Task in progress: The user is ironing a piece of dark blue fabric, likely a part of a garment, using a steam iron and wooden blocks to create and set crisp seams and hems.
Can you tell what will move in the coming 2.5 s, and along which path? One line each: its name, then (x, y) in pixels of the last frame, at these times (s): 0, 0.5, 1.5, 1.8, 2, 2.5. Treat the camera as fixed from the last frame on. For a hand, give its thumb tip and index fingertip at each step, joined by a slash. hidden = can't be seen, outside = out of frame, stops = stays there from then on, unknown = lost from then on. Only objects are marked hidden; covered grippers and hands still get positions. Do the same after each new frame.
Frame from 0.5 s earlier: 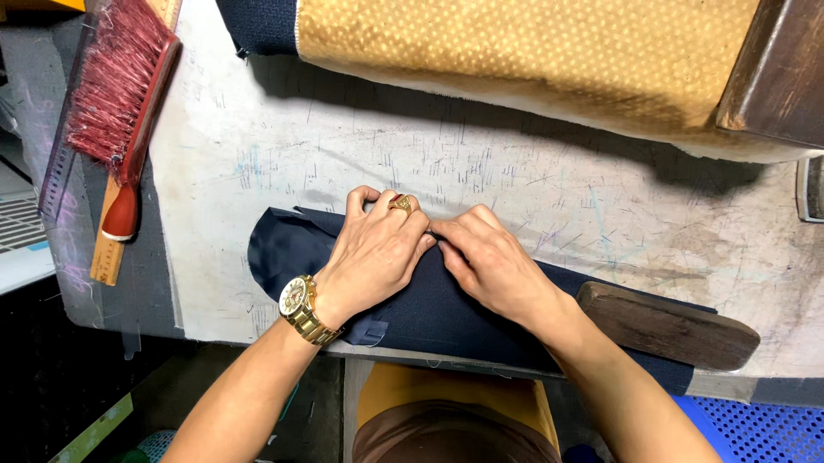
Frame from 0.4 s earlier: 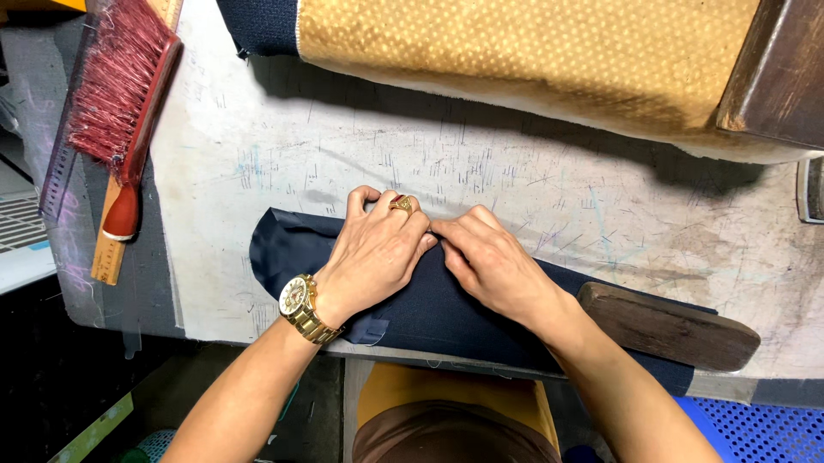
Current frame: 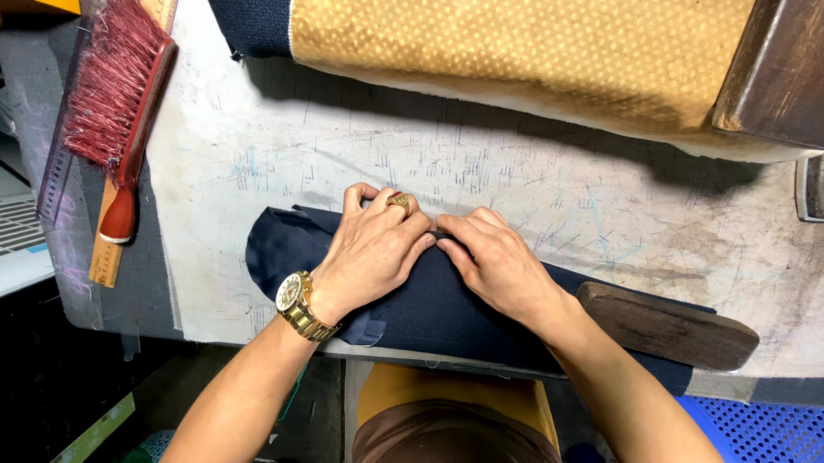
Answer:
left hand: (429, 238)/(420, 237) (433, 236)/(422, 239) (422, 229)/(415, 218) (425, 267)/(428, 235) (425, 267)/(427, 234) (426, 260)/(436, 233)
right hand: (446, 245)/(433, 223) (445, 241)/(436, 223) (437, 270)/(432, 257) (436, 277)/(434, 260) stops

